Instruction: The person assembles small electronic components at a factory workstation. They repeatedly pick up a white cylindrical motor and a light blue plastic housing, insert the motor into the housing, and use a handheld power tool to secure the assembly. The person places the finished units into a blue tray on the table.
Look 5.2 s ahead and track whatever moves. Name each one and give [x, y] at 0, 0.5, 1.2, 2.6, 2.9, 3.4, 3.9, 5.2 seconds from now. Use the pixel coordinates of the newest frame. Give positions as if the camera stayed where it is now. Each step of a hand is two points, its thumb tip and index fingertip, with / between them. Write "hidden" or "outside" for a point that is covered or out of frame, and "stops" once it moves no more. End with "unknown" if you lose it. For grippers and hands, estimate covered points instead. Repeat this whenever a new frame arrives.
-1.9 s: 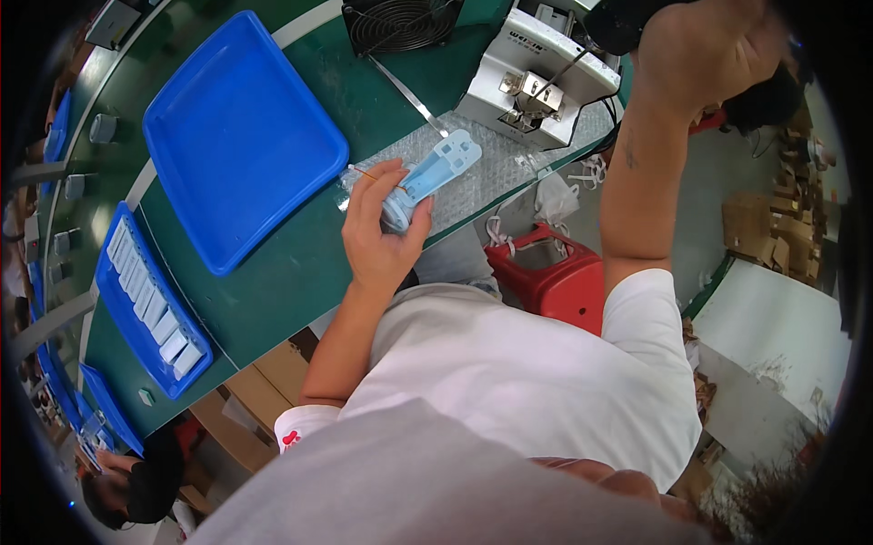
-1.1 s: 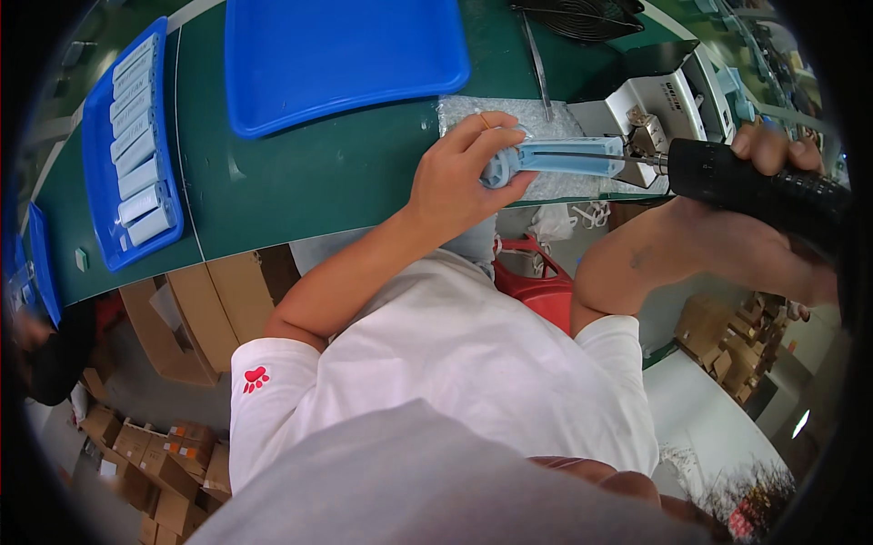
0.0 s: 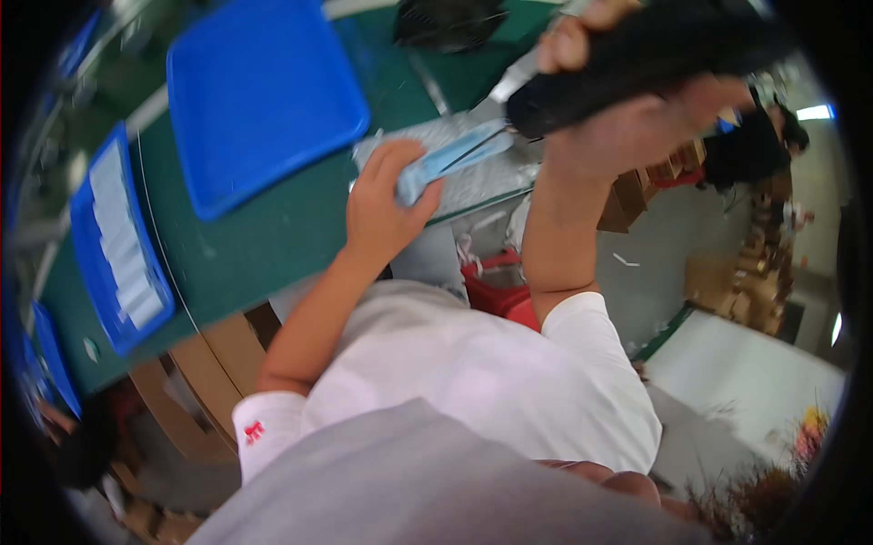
black electric screwdriver: [634, 61] hidden hidden [747, 57] stops
light blue motor and housing assembly: [450, 159] [399, 271] outside outside hidden hidden hidden hidden
cylindrical motor with wire: [139, 23] [139, 23] [139, 23] [239, 373] [275, 304] [290, 229] [306, 203] [361, 175]
light blue plastic housing: hidden hidden hidden [154, 254] [265, 165] [320, 155] [341, 168] [396, 164]
left hand: [435, 182]/[422, 152] [375, 272]/[393, 238] outside [212, 352]/[237, 350] [255, 274]/[279, 279] [322, 232]/[289, 200] [338, 212]/[293, 161] [358, 194]/[363, 182]
right hand: [757, 135]/[662, 26] [614, 54]/[656, 42] [453, 186]/[444, 173] [163, 273]/[120, 229] [267, 148]/[247, 145] [305, 178]/[297, 132] [327, 206]/[320, 153] [390, 187]/[379, 152]

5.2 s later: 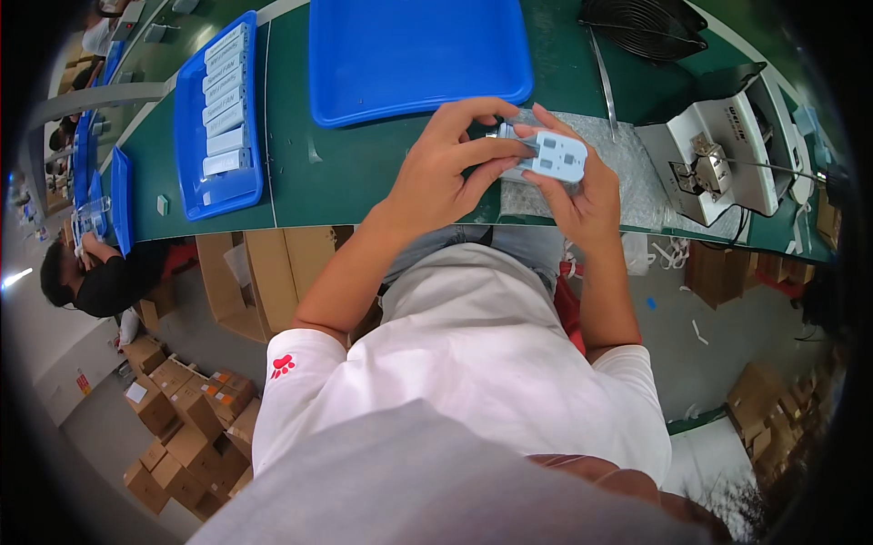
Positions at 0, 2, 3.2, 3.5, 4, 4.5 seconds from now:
black electric screwdriver: hidden hidden [790, 200] [795, 225] [795, 230] [793, 276]
cylindrical motor with wire: [507, 147] [540, 169] [547, 169] [548, 170] hidden hidden
light blue plastic housing: [548, 154] [604, 186] [615, 176] [616, 180] [604, 178] [617, 187]
left hand: [497, 166]/[508, 157] [557, 151]/[570, 152] [557, 151]/[572, 151] [556, 152]/[570, 153] [552, 149]/[569, 154] [557, 157]/[572, 159]

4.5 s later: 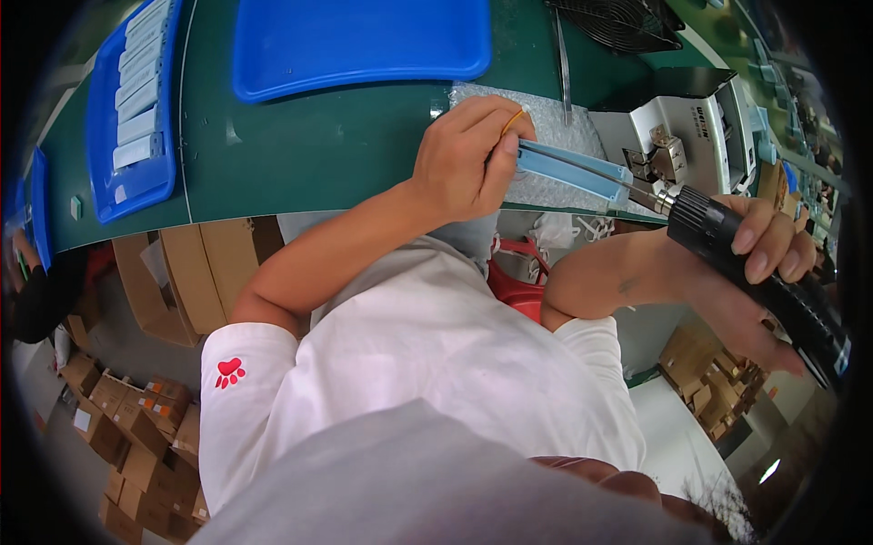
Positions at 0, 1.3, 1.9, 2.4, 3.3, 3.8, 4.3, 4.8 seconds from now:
black electric screwdriver: [757, 266] [782, 278] [762, 223] [753, 260] [816, 224] [759, 286] [757, 233] [750, 256]
cylindrical motor with wire: hidden [489, 134] [503, 147] [505, 149] [479, 137] [481, 145] [502, 151] [504, 154]
light blue plastic housing: [573, 168] [568, 150] [581, 164] [578, 175] [543, 133] [557, 172] [577, 178] [579, 186]
left hand: [510, 134]/[524, 136] [506, 118]/[516, 118] [518, 126]/[521, 126] [515, 126]/[519, 128] [499, 106]/[504, 114] [508, 127]/[509, 127] [518, 132]/[518, 132] [521, 134]/[521, 134]

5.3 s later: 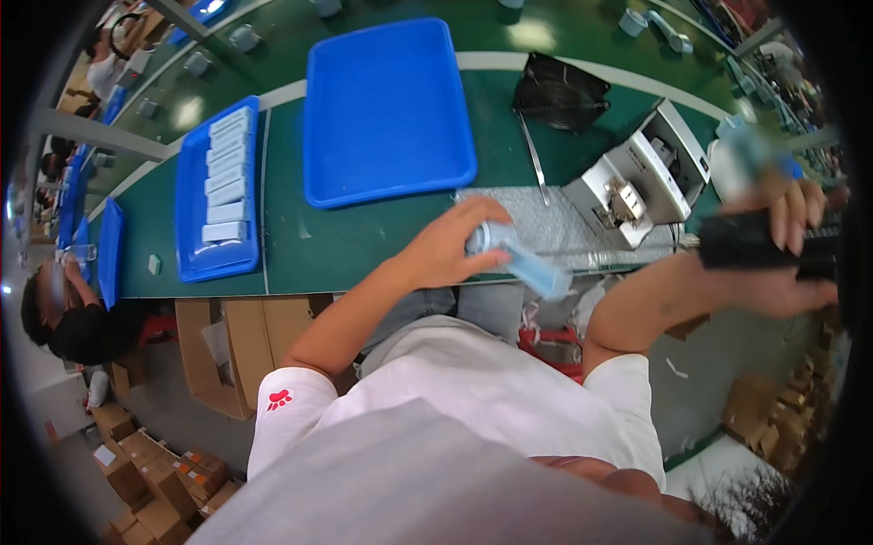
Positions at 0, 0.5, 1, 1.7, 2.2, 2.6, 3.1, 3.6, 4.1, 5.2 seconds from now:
black electric screwdriver: [771, 243] [762, 147] stops
cylindrical motor with wire: [488, 243] [419, 20] outside stops
light blue plastic housing: [535, 270] outside outside stops
cylindrical motor with wire: [326, 5] [326, 5] outside [333, 318] [256, 317] [250, 253] [335, 223] [430, 232] [476, 241] [460, 238]
light blue plastic housing: [224, 232] [224, 232] [224, 232] [224, 232] [214, 228] [339, 231] [442, 222] [486, 235] [521, 224] [517, 238]
left hand: [504, 250]/[506, 222] outside/[416, 10] outside [356, 302]/[356, 301] [259, 300]/[255, 299] [263, 248]/[251, 248] [363, 228]/[358, 221] [473, 260]/[452, 204] [503, 263]/[491, 189] [515, 267]/[490, 198]
right hand: [827, 308]/[826, 191] [604, 209]/[634, 190] [491, 244]/[486, 228] [316, 204]/[305, 196] [232, 225]/[225, 216] [357, 227]/[332, 213] [457, 221]/[432, 200] [487, 261]/[483, 212] [497, 245]/[500, 226] [490, 258]/[497, 229]

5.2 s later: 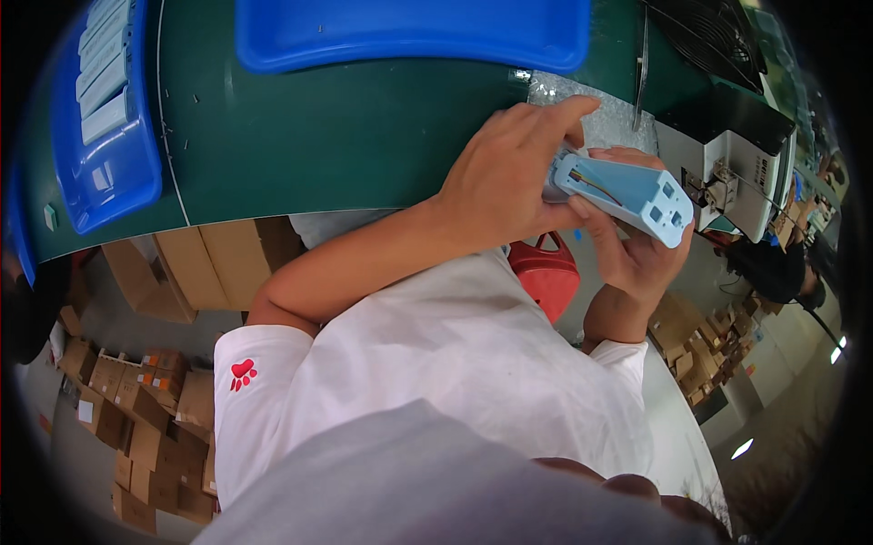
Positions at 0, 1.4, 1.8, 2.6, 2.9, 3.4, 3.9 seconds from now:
black electric screwdriver: [815, 216] [815, 216] [815, 216] [823, 260] [824, 256] [772, 279] [778, 239]
cylindrical motor with wire: [559, 174] [550, 170] [539, 167] [578, 146] [582, 150] stops
light blue plastic housing: [628, 193] [622, 198] [604, 195] [661, 183] [667, 186] [663, 196] [666, 198]
left hand: [587, 205]/[594, 107] [562, 201]/[575, 176] [552, 198]/[553, 178] [609, 141]/[609, 137] [615, 143]/[618, 140] [613, 143]/[618, 150] [614, 142]/[619, 147]
right hand: [574, 199]/[600, 165] [561, 194]/[592, 166] [552, 194]/[586, 163] unknown

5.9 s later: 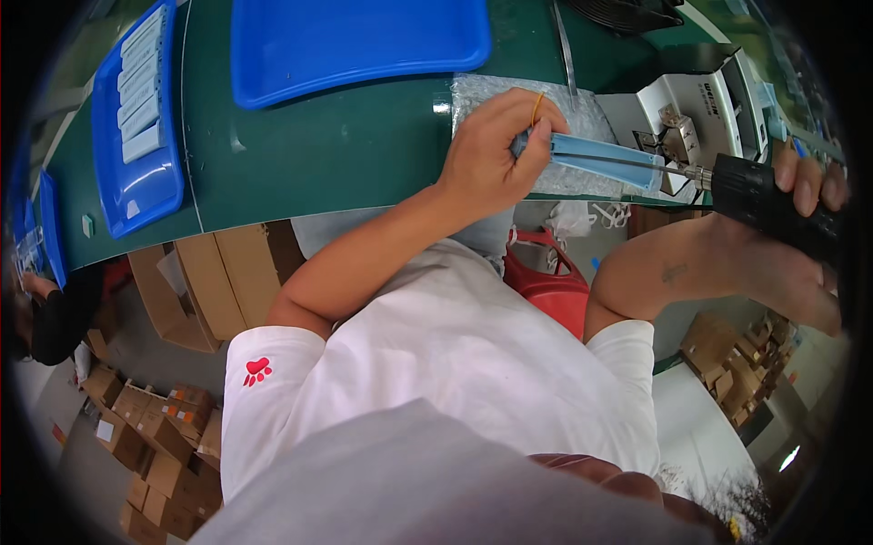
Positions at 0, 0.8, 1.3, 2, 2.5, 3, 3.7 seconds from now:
black electric screwdriver: [777, 204] [778, 199] [799, 189] [826, 175] [783, 189] [769, 195] [790, 292]
cylindrical motor with wire: [524, 146] [523, 145] [510, 133] [507, 129] [516, 142] [519, 141] [505, 135]
light blue plastic housing: [604, 161] [606, 162] [585, 138] [581, 133] [596, 154] [597, 156] [583, 143]
left hand: [548, 122]/[558, 127] [547, 126]/[555, 132] [530, 110]/[545, 122] [533, 113]/[545, 122] [540, 120]/[556, 127] [543, 120]/[556, 128] [532, 117]/[543, 124]

